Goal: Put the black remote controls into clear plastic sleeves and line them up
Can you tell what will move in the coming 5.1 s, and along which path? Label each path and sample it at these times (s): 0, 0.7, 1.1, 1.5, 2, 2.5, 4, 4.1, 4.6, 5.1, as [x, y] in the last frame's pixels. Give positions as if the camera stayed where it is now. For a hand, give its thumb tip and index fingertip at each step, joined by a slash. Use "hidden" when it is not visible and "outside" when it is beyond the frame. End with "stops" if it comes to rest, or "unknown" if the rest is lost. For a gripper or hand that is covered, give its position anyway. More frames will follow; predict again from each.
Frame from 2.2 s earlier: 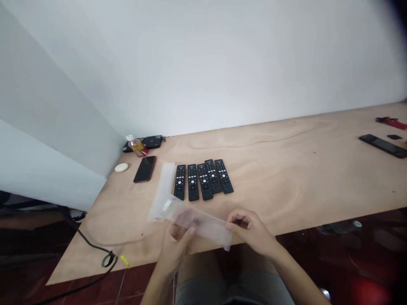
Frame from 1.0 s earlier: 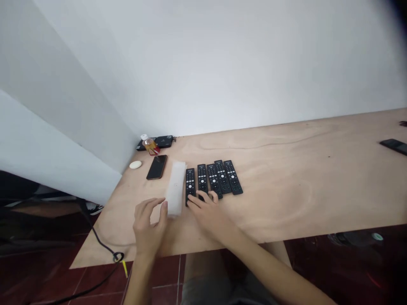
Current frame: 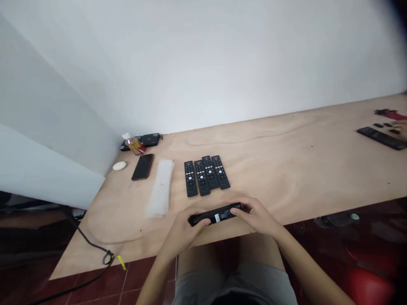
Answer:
black remote control: [216, 215] [211, 213] [212, 213] [215, 214] [217, 213] [219, 212] [238, 214] [239, 214] [229, 218] [213, 219]
clear plastic sleeve: [162, 187] [162, 187] [162, 187] [162, 187] [162, 187] [162, 187] [192, 202] [191, 203] [201, 223] [211, 219]
left hand: [207, 218]/[209, 214] [194, 221]/[197, 205] [193, 221]/[197, 206] [205, 224]/[208, 207] [209, 222]/[212, 205] [215, 221]/[218, 205] [211, 222]/[217, 215] [210, 225]/[220, 216] [232, 227]/[233, 204] [225, 223]/[229, 203]
right hand: [231, 209]/[226, 204] [230, 215]/[225, 203] [231, 215]/[225, 203] [231, 216]/[225, 204] [231, 216]/[224, 205] [231, 219]/[222, 205] [243, 222]/[235, 209] [244, 223]/[235, 209] [237, 226]/[225, 212] [241, 215]/[232, 201]

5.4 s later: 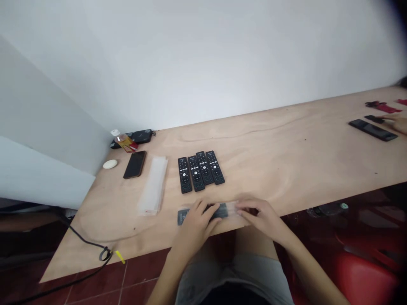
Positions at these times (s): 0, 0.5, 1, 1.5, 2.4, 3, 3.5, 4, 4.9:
black remote control: [203, 213] [185, 213] [173, 199] [179, 172] stops
black remote control: [184, 175] [184, 175] [193, 200] [213, 203] [213, 210] [213, 210] [216, 207] [217, 206] [222, 208]
clear plastic sleeve: [207, 213] [191, 221] [173, 206] [179, 177] stops
left hand: [219, 218]/[223, 204] [195, 231]/[198, 221] [174, 217]/[181, 207] [201, 206]/[202, 192] [206, 216]/[207, 205] [204, 219]/[205, 203] [209, 216]/[211, 200] [182, 218]/[186, 207] [142, 212]/[148, 202]
right hand: [237, 211]/[233, 209] [209, 200]/[196, 196] [201, 230]/[199, 227] [232, 215]/[226, 213] [227, 214]/[220, 198] [227, 213]/[220, 199] [228, 211]/[221, 197] [228, 210]/[222, 198] [232, 203]/[225, 198]

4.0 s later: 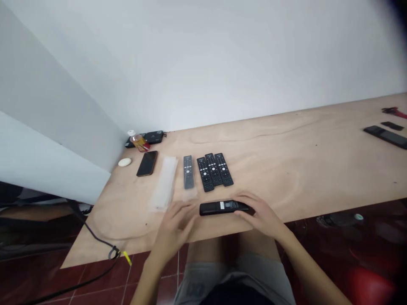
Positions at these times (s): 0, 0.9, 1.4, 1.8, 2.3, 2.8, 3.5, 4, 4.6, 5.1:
black remote control: [225, 207] [230, 209] [230, 210] [231, 207] [232, 209] [233, 208] [229, 210] [222, 210] [233, 210] [207, 213]
clear plastic sleeve: [165, 183] [164, 185] [180, 192] [186, 197] [192, 203] [187, 206] [203, 215] [224, 210] [237, 210] [210, 216]
left hand: [191, 216]/[196, 206] [154, 209]/[160, 199] [192, 210]/[194, 207] [206, 214]/[210, 208] [204, 217]/[212, 206] [210, 220]/[215, 211] [218, 218]/[221, 199] [225, 218]/[228, 204] [194, 194]/[195, 183] [187, 200]/[189, 187]
right hand: [236, 211]/[231, 199] [241, 204]/[233, 199] [236, 217]/[231, 204] [237, 214]/[232, 202] [238, 215]/[233, 202] [238, 215]/[232, 201] [253, 205]/[244, 195] [254, 209]/[250, 204] [262, 214]/[245, 205] [229, 236]/[213, 231]

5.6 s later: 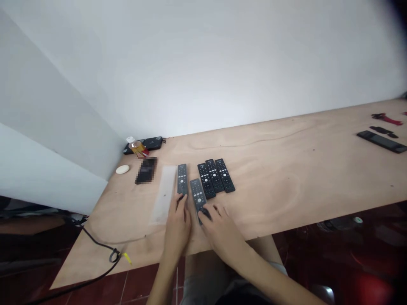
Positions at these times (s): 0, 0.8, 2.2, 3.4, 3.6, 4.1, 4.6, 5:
black remote control: [199, 200] [195, 182] stops
black remote control: [206, 180] [212, 197] [218, 218] [222, 220] [222, 217] [227, 213] [231, 214] [236, 217]
clear plastic sleeve: [200, 204] [196, 187] stops
clear plastic sleeve: [163, 194] [163, 194] [163, 194] [163, 194] [163, 194] [166, 191] [180, 206] [182, 209]
left hand: [185, 208]/[189, 195] [191, 206]/[193, 197] [211, 223]/[210, 219] [215, 225]/[214, 216] [217, 220]/[217, 214] [161, 224]/[164, 221] [198, 227]/[202, 223] [202, 228]/[207, 227]
right hand: [205, 223]/[199, 215] [218, 227]/[212, 218] [237, 211]/[229, 210] [236, 227]/[229, 213] [235, 224]/[227, 212] [241, 206]/[232, 199] [247, 220]/[235, 207] [256, 223]/[243, 210]

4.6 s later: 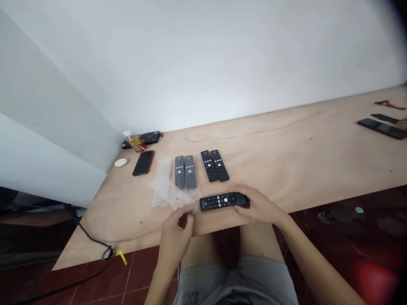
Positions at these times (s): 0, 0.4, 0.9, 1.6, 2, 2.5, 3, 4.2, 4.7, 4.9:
black remote control: [224, 201] [229, 203] [229, 207] [230, 204] [230, 205] [222, 207] [214, 210] [203, 194] [199, 173] [199, 173]
black remote control: [209, 166] [209, 166] [209, 166] [209, 166] [209, 166] [209, 166] [209, 166] [209, 166] [209, 166] [219, 187]
clear plastic sleeve: [174, 195] [177, 197] [179, 198] [184, 197] [183, 215] [187, 220] [213, 210] [204, 197] [199, 177] [199, 177]
left hand: [191, 213]/[195, 209] [194, 213]/[199, 213] [202, 213]/[204, 206] [207, 215]/[210, 202] [217, 216]/[215, 197] [212, 217]/[210, 189] [221, 216]/[222, 191] [190, 196]/[193, 187] [191, 196]/[192, 186] [193, 198]/[194, 188]
right hand: [239, 206]/[227, 193] [247, 209]/[234, 196] [247, 211]/[234, 199] [248, 209]/[235, 198] [247, 210]/[234, 196] [247, 200]/[240, 186] [243, 205]/[236, 198] [212, 219]/[201, 205] [209, 188]/[206, 181] [223, 205]/[221, 205]

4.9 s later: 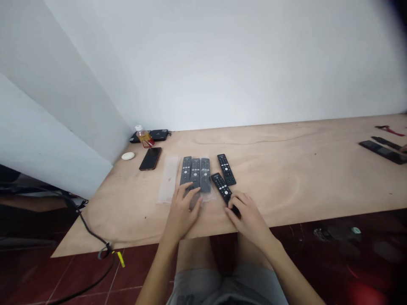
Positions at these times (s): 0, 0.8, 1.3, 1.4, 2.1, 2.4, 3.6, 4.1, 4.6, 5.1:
black remote control: [225, 191] [220, 210] [223, 208] [222, 208] [231, 207] [232, 204] [233, 213] [234, 214] [230, 212] [209, 218]
clear plastic sleeve: [168, 180] [168, 180] [168, 180] [168, 180] [168, 180] [168, 179] [188, 202] [187, 211] [196, 218] [212, 218]
left hand: [199, 198]/[201, 189] [216, 214]/[217, 207] [210, 214]/[212, 203] [207, 213]/[209, 202] [183, 205]/[191, 193] [163, 203]/[166, 201] [211, 216]/[215, 209] [211, 219]/[217, 206] [221, 223]/[225, 201] [230, 220]/[239, 199]
right hand: [228, 208]/[226, 209] [240, 203]/[232, 202] [237, 213]/[231, 200] [237, 214]/[230, 200] [239, 211]/[232, 202] [237, 210]/[233, 195] [240, 220]/[232, 207] [240, 221]/[232, 208] [247, 209]/[243, 196] [239, 211]/[232, 196]

